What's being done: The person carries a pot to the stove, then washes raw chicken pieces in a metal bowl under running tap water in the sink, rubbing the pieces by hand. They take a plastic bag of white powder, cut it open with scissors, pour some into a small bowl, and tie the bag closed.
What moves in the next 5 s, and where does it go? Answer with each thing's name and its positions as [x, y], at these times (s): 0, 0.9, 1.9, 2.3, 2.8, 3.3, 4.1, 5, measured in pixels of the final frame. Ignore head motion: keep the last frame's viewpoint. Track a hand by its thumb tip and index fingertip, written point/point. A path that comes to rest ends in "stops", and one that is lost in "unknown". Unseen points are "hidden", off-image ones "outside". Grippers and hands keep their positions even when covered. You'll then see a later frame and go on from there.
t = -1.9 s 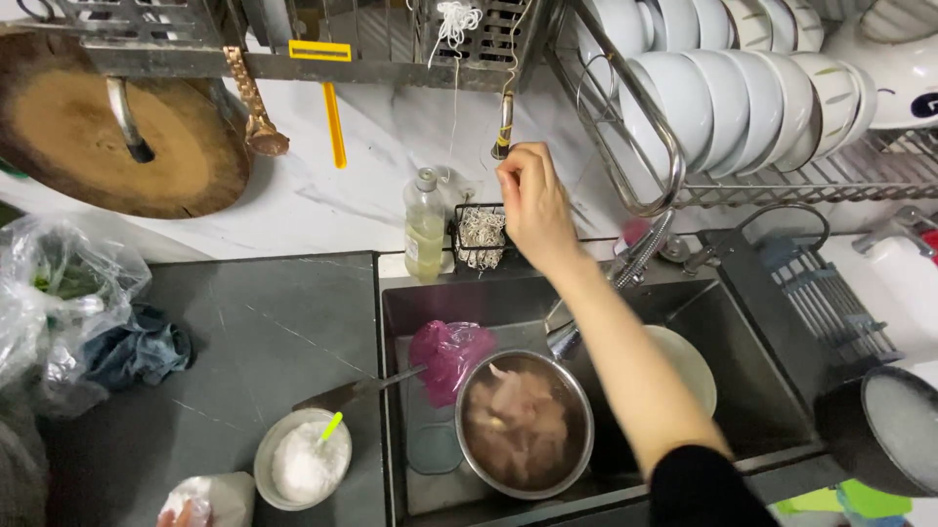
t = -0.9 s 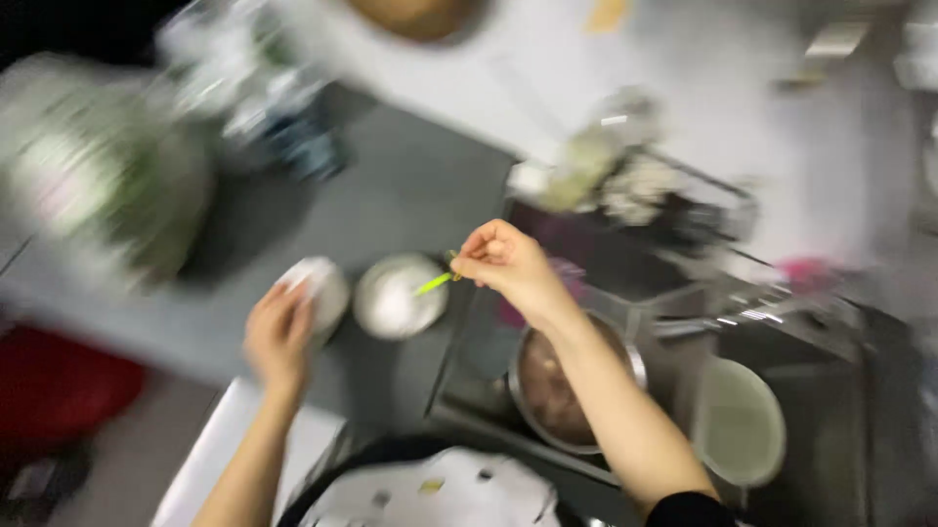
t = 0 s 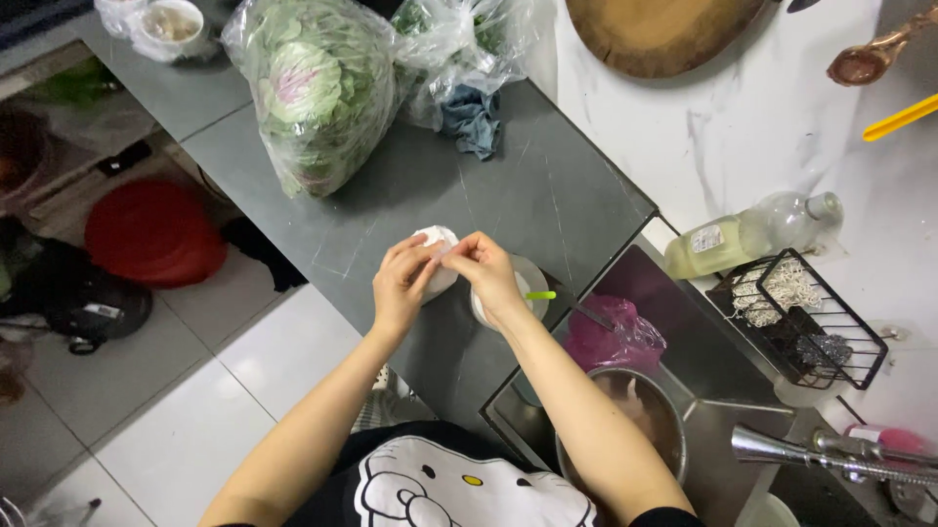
plastic bag of white powder: [434, 258] [426, 268] [425, 268] [440, 250] [420, 274] [431, 270] [428, 271] [437, 272]
yellow rubber band: hidden hidden hidden hidden hidden [461, 296] hidden [473, 278]
left hand: [434, 261]/[435, 247] [428, 268]/[428, 258] [416, 281]/[409, 244] [453, 265]/[442, 248] [434, 259]/[431, 258] [421, 262]/[423, 253] [411, 279]/[423, 264] [434, 274]/[439, 259]
right hand: [448, 258]/[454, 252] [446, 267]/[433, 256] [426, 269]/[445, 263] [467, 239]/[447, 232] [428, 264]/[450, 238] [481, 310]/[483, 318] [424, 280]/[429, 251] [507, 308]/[496, 293]

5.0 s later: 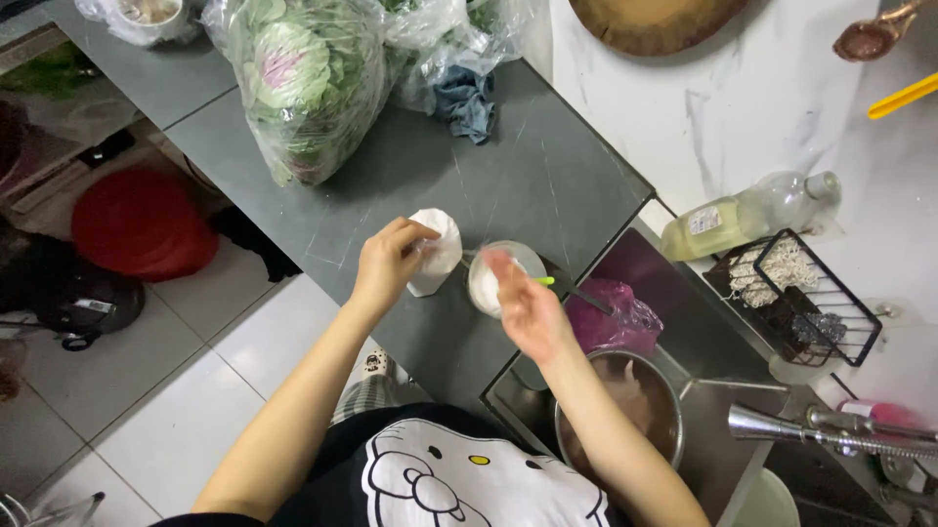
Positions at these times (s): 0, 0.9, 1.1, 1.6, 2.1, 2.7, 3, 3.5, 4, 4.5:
plastic bag of white powder: [432, 250] [428, 248] [434, 252] [441, 254] [436, 257] [445, 248] [446, 247] [442, 254] [453, 253] [452, 248]
left hand: [429, 253]/[435, 238] [433, 254]/[428, 229] [428, 246]/[431, 232] [433, 266]/[443, 249] [440, 260]/[438, 235] [440, 260]/[441, 249] [434, 271]/[439, 252] [450, 260]/[448, 235] [444, 260]/[452, 249] [438, 264]/[447, 245]
right hand: [504, 285]/[493, 271] [430, 251]/[441, 224] [454, 284]/[464, 268] [473, 265]/[467, 240] [441, 259]/[452, 237] [492, 290]/[485, 284] [454, 259]/[451, 230] [452, 260]/[465, 238] [473, 286]/[462, 298] [467, 264]/[458, 238]

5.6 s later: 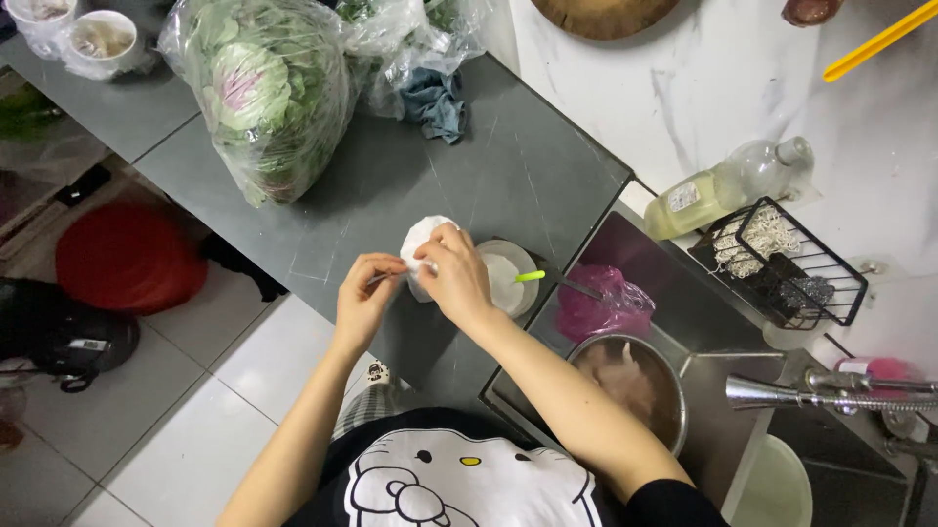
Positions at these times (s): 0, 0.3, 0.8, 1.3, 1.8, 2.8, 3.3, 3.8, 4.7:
plastic bag of white powder: [428, 255] [432, 258] [393, 279] [405, 402] [411, 498] [484, 353] hidden hidden hidden
yellow rubber band: hidden [444, 253] [431, 319] [415, 398] hidden hidden hidden hidden hidden
left hand: [394, 279]/[401, 273] [452, 295]/[396, 234] [406, 292]/[373, 256] [413, 444]/[376, 378] outside [391, 524]/[390, 507] outside/[384, 510] outside/[393, 518] [425, 278]/[425, 287]
right hand: [425, 271]/[423, 256] [453, 258]/[463, 226] [465, 338]/[459, 329] [430, 464]/[419, 360] [415, 519]/[424, 486] [498, 352]/[493, 350] [484, 364]/[487, 350] outside/[470, 522] [558, 286]/[553, 287]

